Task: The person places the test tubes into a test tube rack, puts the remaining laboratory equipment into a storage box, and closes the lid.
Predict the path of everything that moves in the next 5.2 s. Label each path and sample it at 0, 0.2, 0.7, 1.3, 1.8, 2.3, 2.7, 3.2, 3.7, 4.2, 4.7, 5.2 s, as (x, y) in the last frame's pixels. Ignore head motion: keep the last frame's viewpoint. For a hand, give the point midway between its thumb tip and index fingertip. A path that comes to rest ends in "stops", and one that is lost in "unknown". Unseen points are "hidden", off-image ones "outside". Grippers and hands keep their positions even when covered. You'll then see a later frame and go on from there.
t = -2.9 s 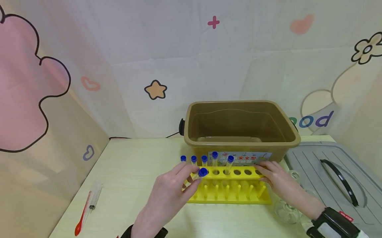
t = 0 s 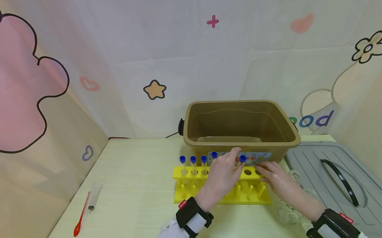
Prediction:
clear test tube with blue cap: (241, 166) (240, 166) (241, 165) (241, 165) (240, 167) (239, 168) (231, 171) (219, 172) (204, 170) (190, 168) (179, 163) (167, 160)
yellow test tube rack: (222, 186) (222, 186) (222, 186) (222, 186) (222, 186) (221, 185) (215, 187) (203, 187) (190, 185) (179, 183) (167, 177) (159, 173)
left hand: (242, 156) (242, 157) (242, 157) (242, 159) (241, 182) (240, 185) (232, 188) (218, 188) (203, 186) (190, 183) (179, 176) (169, 173)
right hand: (255, 170) (255, 170) (255, 170) (255, 170) (255, 170) (253, 171) (248, 173) (237, 175) (224, 175) (213, 176) (221, 171) (236, 156)

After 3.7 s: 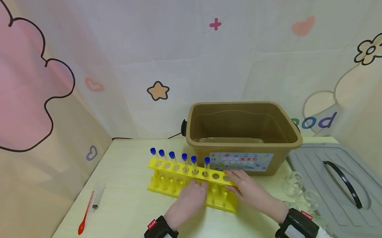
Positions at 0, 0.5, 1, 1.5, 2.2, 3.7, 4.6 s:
clear test tube with blue cap: (206, 170) (192, 168) (181, 163) (170, 160) (154, 151) (145, 135) (145, 133)
yellow test tube rack: (192, 185) (181, 182) (170, 177) (162, 173) (148, 164) (140, 150) (138, 148)
brown plastic storage box: (242, 135) (242, 135) (242, 135) (242, 135) (242, 136) (242, 136) (233, 145)
left hand: (205, 186) (192, 183) (181, 176) (172, 173) (158, 165) (155, 150) (154, 147)
right hand: (226, 176) (215, 176) (223, 171) (238, 156) (254, 146) (255, 147) (250, 158)

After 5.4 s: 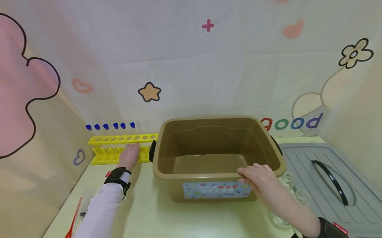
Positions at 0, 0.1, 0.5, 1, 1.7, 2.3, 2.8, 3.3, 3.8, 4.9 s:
brown plastic storage box: (218, 157) (217, 158) (214, 164) (212, 169) (210, 172) (211, 173) stops
left hand: (143, 148) (143, 148) (144, 148) (144, 147) (142, 149) (154, 149) (153, 156) (154, 159) (154, 158) (102, 180)
right hand: (236, 173) (236, 175) (233, 181) (232, 188) (231, 191) (230, 195) (230, 199) (244, 185) (259, 152) (260, 149)

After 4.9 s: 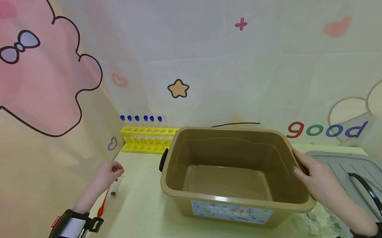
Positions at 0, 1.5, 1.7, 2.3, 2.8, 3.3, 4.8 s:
red plastic spoon: (104, 200) (104, 200) (104, 200) (105, 196) (106, 196) (105, 196) (107, 185)
left hand: (132, 167) (113, 184) (113, 184) (113, 184) (113, 185) (113, 185) (117, 175)

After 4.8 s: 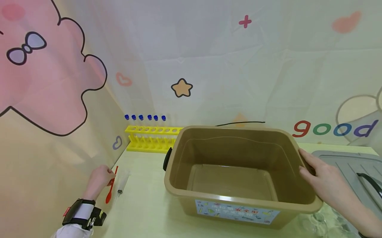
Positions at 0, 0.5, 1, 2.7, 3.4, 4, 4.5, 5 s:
red plastic spoon: (112, 184) (128, 165) (157, 144) (205, 181) (204, 187) (204, 185) (207, 180) (207, 180)
left hand: (122, 174) (138, 154) (165, 134) (214, 162) (215, 167) (217, 164) (229, 160) (227, 145)

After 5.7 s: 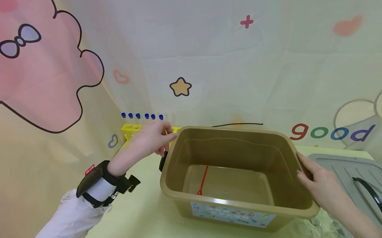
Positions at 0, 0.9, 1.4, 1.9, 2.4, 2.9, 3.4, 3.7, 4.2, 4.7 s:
clear plastic syringe: (118, 183) (118, 183) (118, 183) (119, 183) (122, 175) (126, 156) (142, 134) (158, 128) (192, 140) (205, 154)
left hand: (179, 138) (130, 163) (127, 170) (125, 175) (130, 169) (134, 154) (148, 134) (165, 127) (197, 136) (209, 150)

